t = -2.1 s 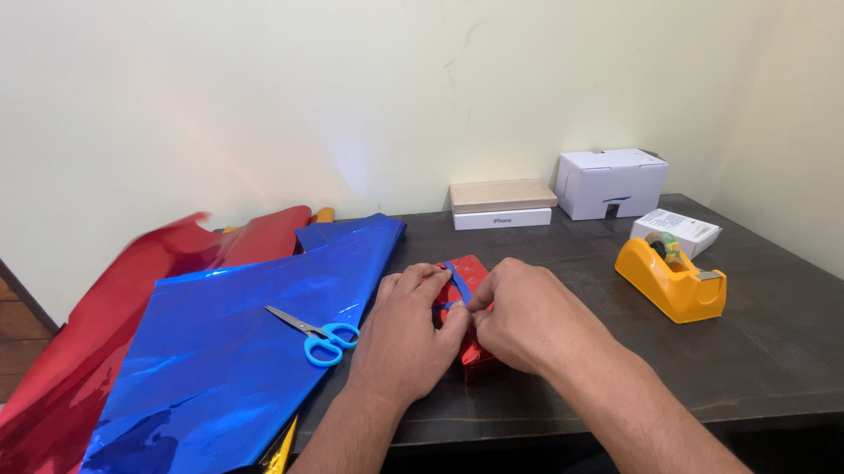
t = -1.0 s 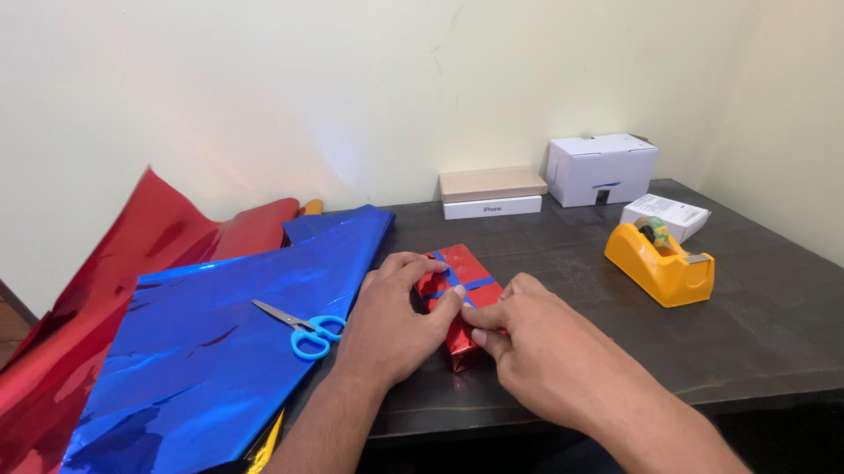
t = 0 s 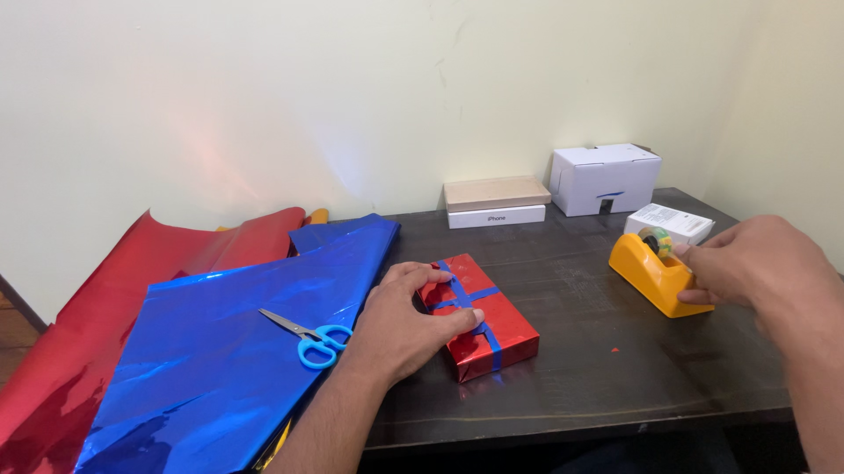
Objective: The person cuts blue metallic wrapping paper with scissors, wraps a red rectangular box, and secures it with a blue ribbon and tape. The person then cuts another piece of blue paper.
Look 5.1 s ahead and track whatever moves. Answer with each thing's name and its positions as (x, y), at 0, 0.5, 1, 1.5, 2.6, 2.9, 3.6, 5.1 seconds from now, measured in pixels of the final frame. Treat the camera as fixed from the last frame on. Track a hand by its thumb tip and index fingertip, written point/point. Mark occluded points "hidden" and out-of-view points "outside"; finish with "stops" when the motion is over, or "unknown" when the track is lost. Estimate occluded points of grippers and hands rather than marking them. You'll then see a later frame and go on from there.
piece of clear tape: hidden hidden hidden hidden (683, 274) (678, 288) (488, 259) (447, 285)
right hand: (681, 247)/(703, 270) (685, 249)/(707, 265) (709, 230)/(718, 243) (701, 249)/(701, 264) (692, 279)/(689, 295) (687, 291)/(689, 303) (493, 261)/(497, 272) (459, 284)/(462, 283)

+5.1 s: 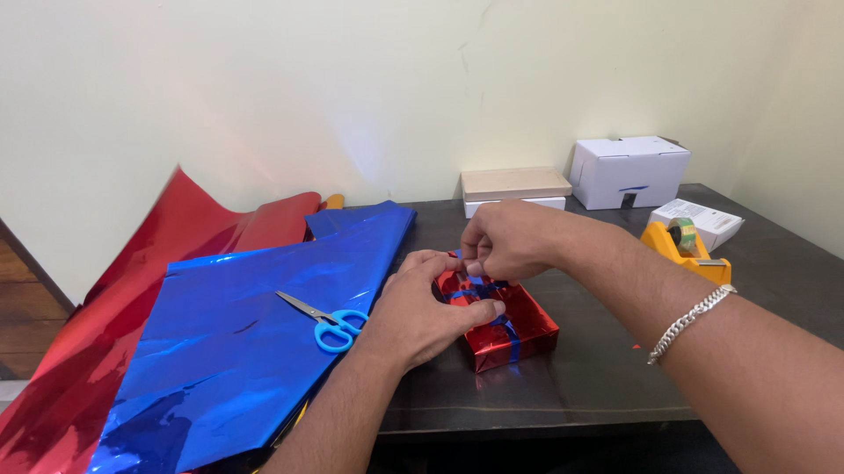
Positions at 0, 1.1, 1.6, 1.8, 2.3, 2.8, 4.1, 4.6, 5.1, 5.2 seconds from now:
red wrapped gift box with blue ribbon: (496, 309) (494, 310) (496, 305) (495, 304) (484, 303) (494, 300) (475, 271) stops
left hand: (498, 312)/(452, 266) (498, 313)/(451, 267) (494, 311)/(459, 271) (495, 311)/(456, 269) (492, 310)/(449, 250) (496, 305)/(454, 249) (678, 287)/(641, 242) (684, 275)/(669, 255) (691, 276)/(675, 257) (691, 275)/(676, 255)
right hand: (477, 272)/(481, 271) (476, 284)/(510, 279) (487, 273)/(498, 274) (505, 269)/(488, 261) (518, 299)/(469, 266) (517, 349)/(541, 285) (717, 234)/(721, 244) (677, 237)/(691, 260) (719, 241)/(712, 256) (727, 253)/(719, 264)

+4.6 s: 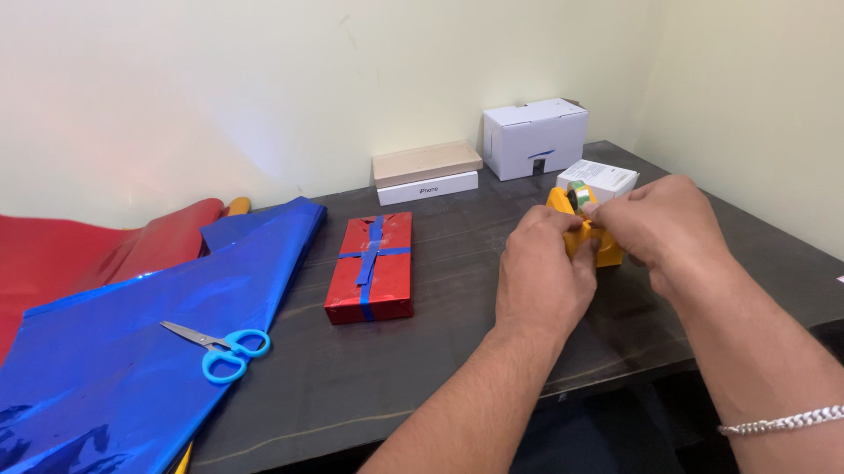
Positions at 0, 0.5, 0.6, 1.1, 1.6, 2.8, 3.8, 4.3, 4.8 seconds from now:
piece of clear tape: hidden hidden hidden (612, 241) (612, 243) (504, 260) (410, 242) (387, 258) (386, 269)
left hand: (591, 243)/(579, 225) (597, 243)/(584, 226) (597, 243)/(584, 224) (599, 247)/(584, 228) (596, 250)/(583, 224) (411, 305)/(363, 249) (389, 313)/(375, 283) stops
right hand: (588, 205)/(603, 227) (619, 206)/(617, 222) (626, 217)/(623, 228) (626, 241)/(625, 251) (626, 249)/(622, 255) (503, 270)/(516, 268) (418, 243)/(420, 251) (384, 259)/(394, 269) (393, 270)/(402, 265)

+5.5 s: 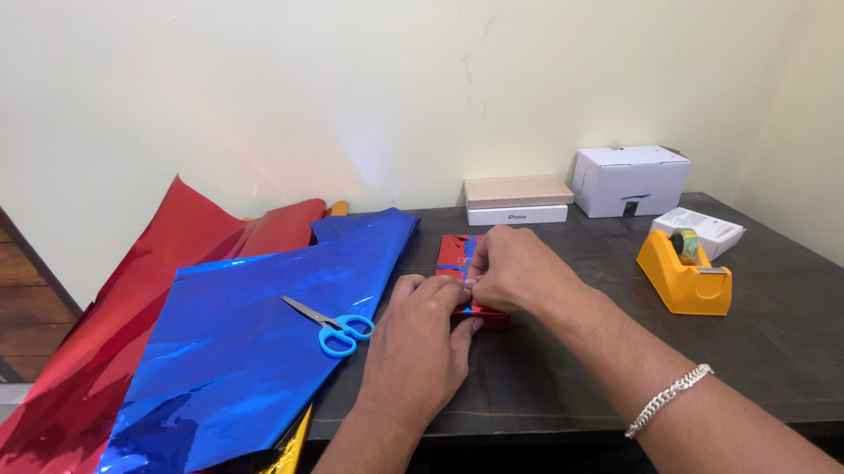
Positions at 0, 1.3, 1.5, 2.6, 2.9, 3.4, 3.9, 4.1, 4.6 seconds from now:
red wrapped gift box with blue ribbon: (470, 282) (475, 276) (475, 278) (497, 213) (516, 224) (502, 242) (502, 273) (501, 281) (505, 295)
left hand: (475, 327)/(464, 298) (478, 323)/(457, 282) (475, 322)/(447, 286) (465, 215)/(499, 223) (482, 237)/(506, 242) (466, 233)/(466, 228) (472, 262)/(462, 282) (473, 269)/(461, 290) (477, 280)/(464, 288)
right hand: (481, 286)/(484, 283) (512, 299)/(488, 288) (520, 290)/(528, 279) (504, 268)/(521, 232) (549, 253)/(541, 238) (537, 264)/(532, 249) (537, 273)/(541, 274) (537, 277)/(542, 278) (531, 280)/(549, 272)

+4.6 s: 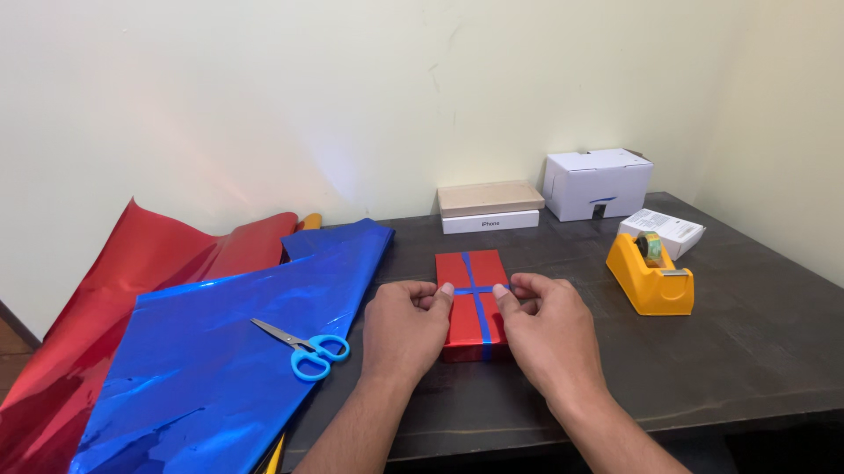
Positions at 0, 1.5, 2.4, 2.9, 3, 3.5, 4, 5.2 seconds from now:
red wrapped gift box with blue ribbon: (475, 303) (492, 292) stops
blue-handled scissors: (305, 348) (305, 348) (351, 303) (464, 275) (468, 277) (407, 325) (338, 322) (387, 320)
blue metallic wrapping paper: (227, 352) (237, 332) (283, 299) (307, 259) (294, 244) (216, 262) (227, 235) (248, 266)
left hand: (448, 288)/(436, 297) (186, 280)/(149, 263) (240, 231)/(215, 222) (246, 172)/(251, 176) (213, 171)/(222, 178) (104, 198)/(117, 194) (127, 218)/(129, 198) (330, 275)/(306, 285)
right hand: (500, 286)/(518, 277) (351, 355)/(356, 332) (342, 316)/(350, 309) (439, 243)/(443, 256) (440, 243)/(441, 262) (374, 302)/(372, 312) (313, 304)/(294, 276) (352, 305)/(341, 309)

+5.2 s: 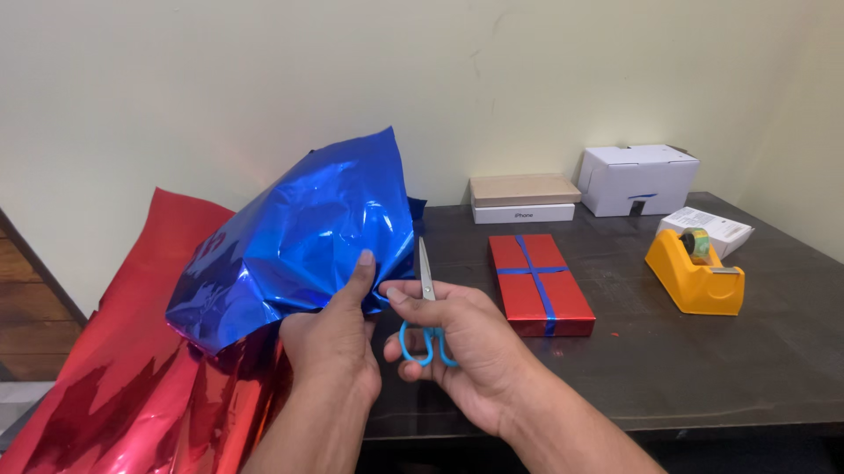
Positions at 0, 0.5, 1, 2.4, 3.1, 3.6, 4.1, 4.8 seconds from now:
blue-handled scissors: (429, 307) (447, 297) (460, 282) (424, 298) (440, 280) (432, 273) (433, 284) (431, 310)
blue metallic wrapping paper: (301, 244) (292, 263) (296, 262) (291, 263) (296, 268) (295, 273) (290, 275) (287, 275)
left hand: (369, 260)/(342, 269) (374, 264)/(349, 251) (375, 260)/(358, 248) (375, 258)/(367, 255) (385, 261)/(370, 250) (381, 258)/(373, 251) (372, 256)/(361, 248) (371, 254)/(355, 247)
right hand: (394, 290)/(380, 294) (421, 280)/(409, 299) (440, 306)/(429, 275) (418, 308)/(394, 298) (427, 299)/(415, 273) (432, 304)/(425, 259) (419, 295)/(409, 309) (421, 317)/(426, 352)

